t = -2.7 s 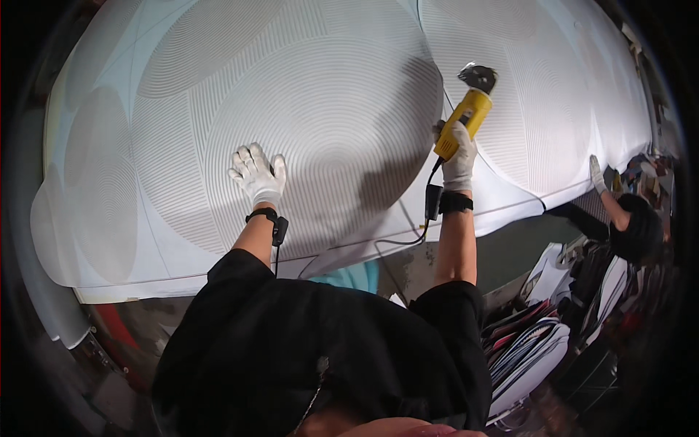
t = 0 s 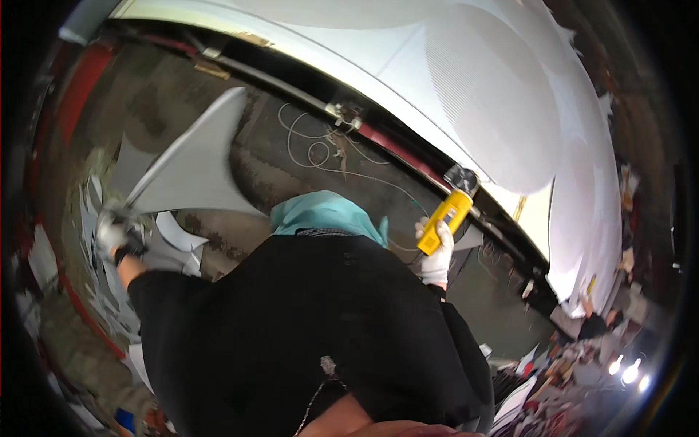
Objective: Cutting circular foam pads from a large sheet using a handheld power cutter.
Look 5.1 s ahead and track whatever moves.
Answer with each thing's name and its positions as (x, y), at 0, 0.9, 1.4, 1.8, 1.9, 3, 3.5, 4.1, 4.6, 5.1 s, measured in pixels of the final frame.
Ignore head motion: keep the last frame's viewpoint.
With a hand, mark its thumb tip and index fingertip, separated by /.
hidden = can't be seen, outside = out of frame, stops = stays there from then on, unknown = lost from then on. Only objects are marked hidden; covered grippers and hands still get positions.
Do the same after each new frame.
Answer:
yellow handheld rotary power cutter: (448, 213) (487, 212) (490, 204) (502, 195) (502, 193) (470, 163) (440, 127) (413, 71) (413, 43) (422, 18)
pointed foam sheet section with gray backing: (377, 63) (378, 72) (391, 78) (418, 81) (421, 81) (422, 101) (439, 87) (351, 38) (346, 27) (356, 9)
left hand: (111, 210)/(115, 204) (404, 131)/(392, 133) (397, 137)/(397, 138) (412, 134)/(412, 141) (415, 138)/(413, 146) (419, 147)/(411, 159) (412, 122)/(416, 128) outside/(318, 3) (344, 6)/outside (341, 9)/outside
right hand: (442, 225)/(437, 217) (480, 226)/(479, 220) (485, 220)/(485, 216) (505, 213)/(504, 203) (507, 209)/(507, 197) (481, 181)/(478, 162) (445, 145)/(443, 139) (407, 81)/(407, 83) (404, 47)/(405, 50) (413, 20)/(413, 23)

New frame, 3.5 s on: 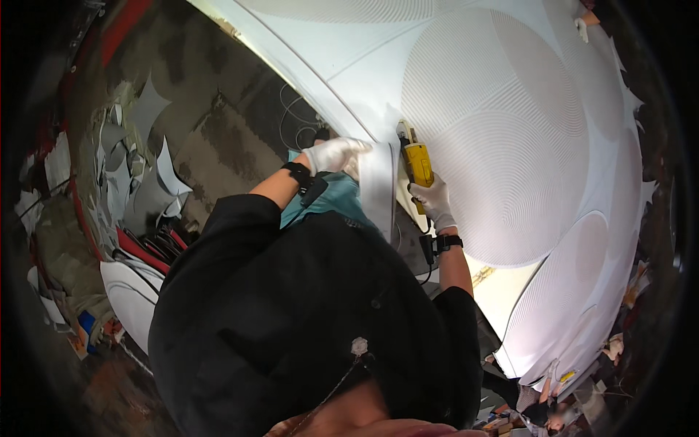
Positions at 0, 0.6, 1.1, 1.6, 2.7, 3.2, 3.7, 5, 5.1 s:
yellow handheld rotary power cutter: (417, 162) (405, 86) (424, 53) (452, 28) (529, 36) (547, 55) (538, 51) (329, 115) (328, 114)
pointed foam sheet section with gray backing: (366, 115) (341, 36) (343, 24) (348, 7) hidden outside (377, 2) (323, 25) (322, 24)
left hand: (369, 146)/(375, 154) outside outside outside unknown
right hand: (410, 185)/(417, 176) (389, 97)/(393, 98) (407, 56)/(410, 59) (437, 28)/(438, 32) (527, 29)/(524, 30) (548, 49)/(544, 49) (537, 57)/(531, 52) (313, 120)/(323, 121) (314, 122)/(324, 123)

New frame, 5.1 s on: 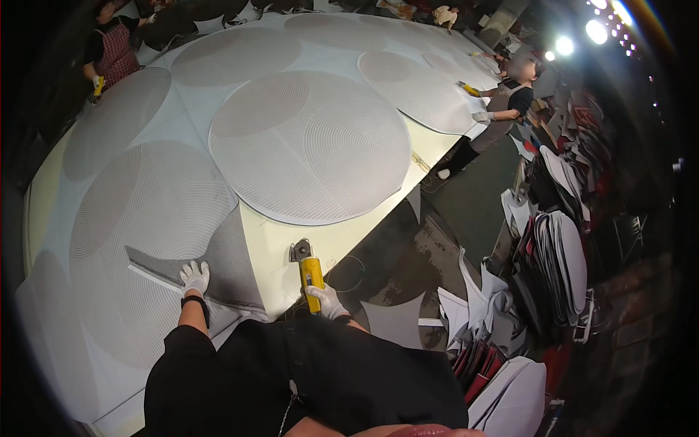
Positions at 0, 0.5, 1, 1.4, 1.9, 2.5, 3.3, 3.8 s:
pointed foam sheet section with gray backing: (222, 271) (235, 264) (231, 262) (239, 261) (239, 262) (237, 262) (239, 260) (229, 263)

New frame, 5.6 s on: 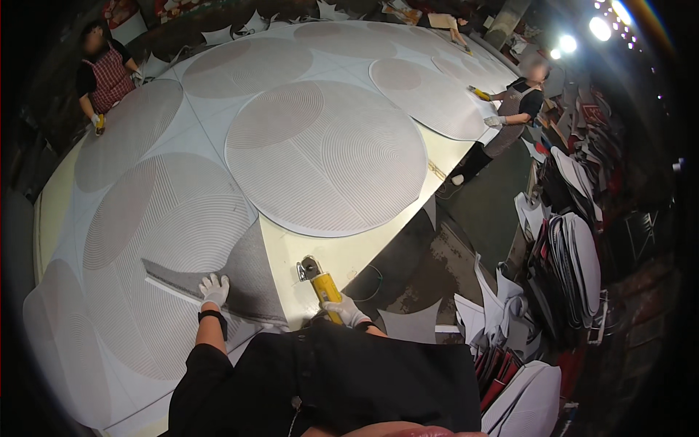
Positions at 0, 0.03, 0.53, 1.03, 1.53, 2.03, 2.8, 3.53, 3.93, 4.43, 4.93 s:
right hand: (324, 305)/(325, 297) (323, 306)/(323, 297) (327, 305)/(327, 298) (324, 304)/(324, 299) (326, 307)/(326, 300) (328, 302)/(329, 297) (327, 304)/(327, 299) (325, 307)/(326, 300) (327, 304)/(326, 298) (336, 306)/(334, 299) (339, 305)/(336, 300)

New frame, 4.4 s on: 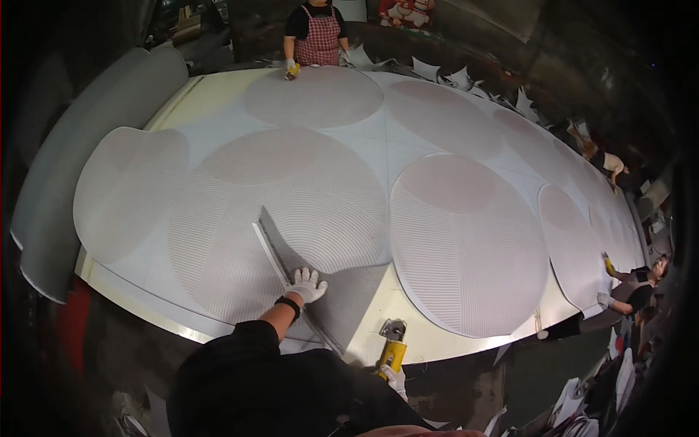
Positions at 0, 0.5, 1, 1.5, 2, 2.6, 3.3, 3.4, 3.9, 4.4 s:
yellow handheld rotary power cutter: (392, 351) (391, 349) (388, 344) (390, 349) (390, 348) (390, 346) (392, 357) (395, 369) (368, 429) outside
pointed foam sheet section with gray backing: (339, 297) (332, 294) (327, 292) (336, 294) (334, 294) (344, 293) (347, 286) (345, 286) (410, 307) (390, 325)
right hand: (381, 367)/(383, 360) (382, 367)/(383, 361) (381, 357)/(379, 358) (380, 364)/(380, 359) (380, 365)/(381, 358) (381, 363)/(382, 356) (382, 370)/(383, 366) (383, 383)/(383, 378) outside/(355, 433) outside

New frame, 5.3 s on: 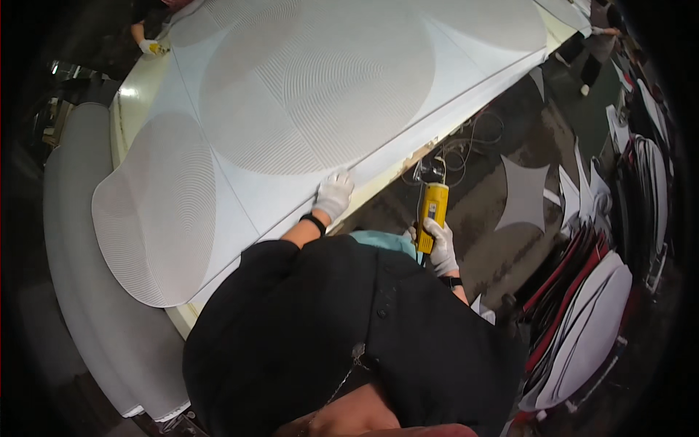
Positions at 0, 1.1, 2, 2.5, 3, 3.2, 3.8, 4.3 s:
yellow handheld rotary power cutter: (433, 205) (401, 196) (426, 137) (448, 99) (448, 56) (442, 44) (473, 49) (506, 193)
pointed foam sheet section with gray backing: (459, 74) (485, 83) (485, 83) (485, 83) (485, 83) (485, 83) (485, 83) (474, 76)
left hand: (354, 197)/(350, 180) (347, 164)/(345, 149) (345, 109)/(325, 100) (342, 89)/(318, 88) (343, 93)/(320, 93) (342, 96)/(319, 94) (340, 94)/(317, 94) (445, 82)/(433, 80)
right hand: (428, 222)/(423, 217) (385, 206)/(393, 204) (415, 143)/(415, 143) (440, 107)/(442, 109) (445, 65)/(446, 66) (441, 54)/(442, 54) (479, 56)/(465, 56) (500, 203)/(490, 197)

